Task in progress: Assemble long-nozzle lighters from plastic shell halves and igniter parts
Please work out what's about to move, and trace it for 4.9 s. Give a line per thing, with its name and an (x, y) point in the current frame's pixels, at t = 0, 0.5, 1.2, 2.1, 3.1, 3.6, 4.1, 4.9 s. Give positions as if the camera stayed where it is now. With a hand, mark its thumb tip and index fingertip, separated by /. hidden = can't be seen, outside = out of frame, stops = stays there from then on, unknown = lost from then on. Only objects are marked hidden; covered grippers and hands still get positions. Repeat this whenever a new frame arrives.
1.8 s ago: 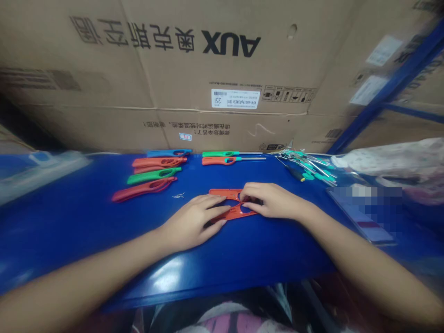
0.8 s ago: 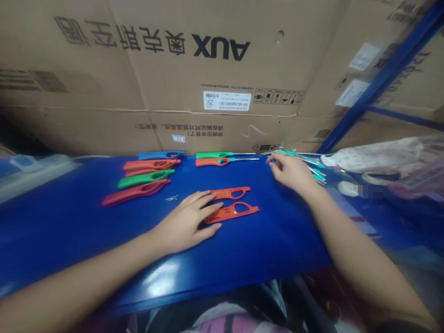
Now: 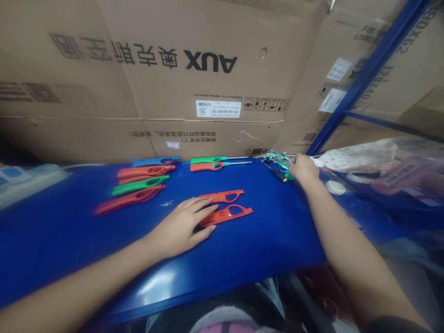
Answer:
metal nozzle with wired igniter: (286, 159) (292, 148) (293, 147) (291, 149) (292, 154) stops
left hand: (214, 226)/(221, 209) (213, 224)/(221, 209) (242, 206)/(245, 196) unknown
right hand: (291, 165)/(291, 162) (293, 152)/(294, 149) (293, 152)/(293, 150) (294, 155)/(294, 152) (295, 158)/(297, 156) (295, 160)/(297, 159) (296, 159)/(298, 158) (290, 158)/(297, 161)

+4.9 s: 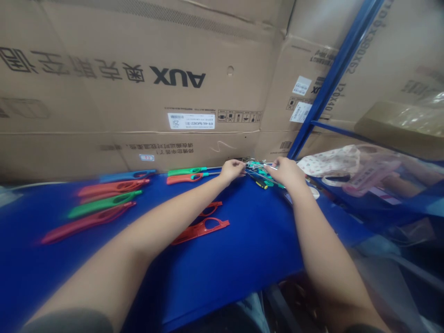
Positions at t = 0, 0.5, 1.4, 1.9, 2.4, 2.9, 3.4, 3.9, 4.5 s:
metal nozzle with wired igniter: (268, 166) (268, 163) (267, 165) (254, 162) (196, 205) (195, 218) (190, 222) stops
right hand: (266, 167)/(273, 170) (265, 161)/(271, 166) (264, 164)/(270, 168) (250, 160)/(257, 167) (202, 209)/(205, 206) (202, 220)/(202, 216) (198, 224)/(199, 222) (201, 222)/(200, 219) (202, 223)/(199, 220)

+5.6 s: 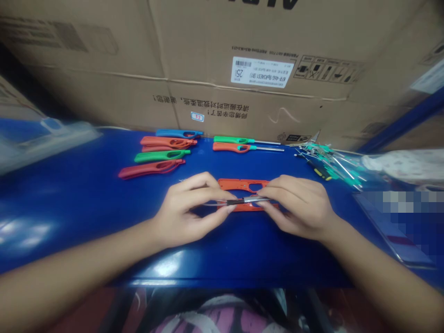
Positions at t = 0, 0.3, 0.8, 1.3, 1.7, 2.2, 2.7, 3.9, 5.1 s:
metal nozzle with wired igniter: (249, 200) (247, 202) (248, 201) (245, 203) (248, 200) (251, 196) (258, 196) (271, 201) (269, 202)
left hand: (230, 206)/(238, 199) (231, 210)/(238, 201) (230, 207)/(237, 200) (234, 210)/(239, 207) (237, 215)/(243, 204) (232, 217)/(243, 197) (233, 204)/(238, 200) (230, 207)/(240, 205) (225, 204)/(227, 209)
right hand: (261, 202)/(260, 196) (257, 205)/(255, 200) (257, 205)/(254, 199) (255, 204)/(250, 200) (250, 205)/(258, 205) (250, 200)/(257, 200) (257, 203)/(270, 206) (272, 205)/(292, 211) (275, 200)/(285, 206)

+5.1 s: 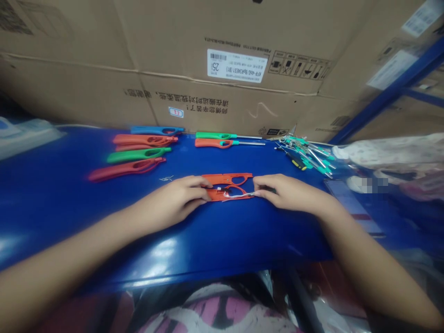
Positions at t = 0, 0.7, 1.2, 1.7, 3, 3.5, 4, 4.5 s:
orange lighter shell half: (222, 195) (222, 194) (221, 194) (221, 194) (218, 192) (210, 198) (214, 202) (212, 201)
metal nozzle with wired igniter: (250, 194) (251, 189) (249, 191) (249, 193) (252, 192) (243, 196) (238, 200) (235, 199)
left hand: (206, 200)/(210, 205) (206, 201)/(213, 202) (208, 200)/(213, 202) (208, 200)/(213, 202) (203, 196)/(209, 199) (192, 202)/(206, 191) (209, 196)/(215, 189) (209, 198)/(215, 199)
right hand: (255, 192)/(264, 197) (247, 192)/(260, 193) (254, 190)/(260, 196) (254, 191)/(256, 196) (246, 196)/(254, 187) (237, 198)/(245, 195) (232, 210)/(227, 203) (231, 208)/(231, 207)

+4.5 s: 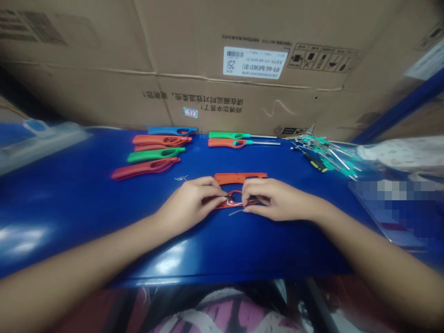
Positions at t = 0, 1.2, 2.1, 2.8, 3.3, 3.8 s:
left hand: (224, 199)/(230, 200) (226, 197)/(228, 201) (225, 209)/(232, 198) (223, 207)/(230, 204) stops
right hand: (246, 210)/(247, 210) (243, 213)/(246, 208) (241, 199)/(245, 204) (248, 217)/(249, 215) (246, 206)/(239, 205) (249, 209)/(250, 208)

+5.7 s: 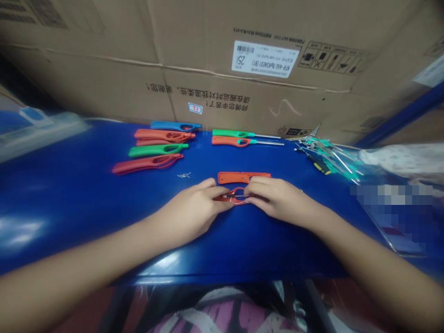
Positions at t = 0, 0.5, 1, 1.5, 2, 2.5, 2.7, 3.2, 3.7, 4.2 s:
metal nozzle with wired igniter: (255, 198) (255, 197) (257, 198) (262, 201) (265, 199) (269, 195) stops
left hand: (223, 207)/(238, 206) (224, 206)/(237, 205) (224, 207)/(240, 203) (227, 205)/(235, 203) (227, 205)/(238, 203) (224, 203)/(233, 202) stops
right hand: (247, 199)/(248, 202) (250, 196)/(251, 200) (250, 198)/(251, 200) (259, 206)/(256, 207) (257, 201)/(252, 204) (293, 157)/(290, 156) (323, 165)/(319, 157) (334, 170)/(329, 167) (283, 168)/(288, 167) (284, 173)/(285, 168)

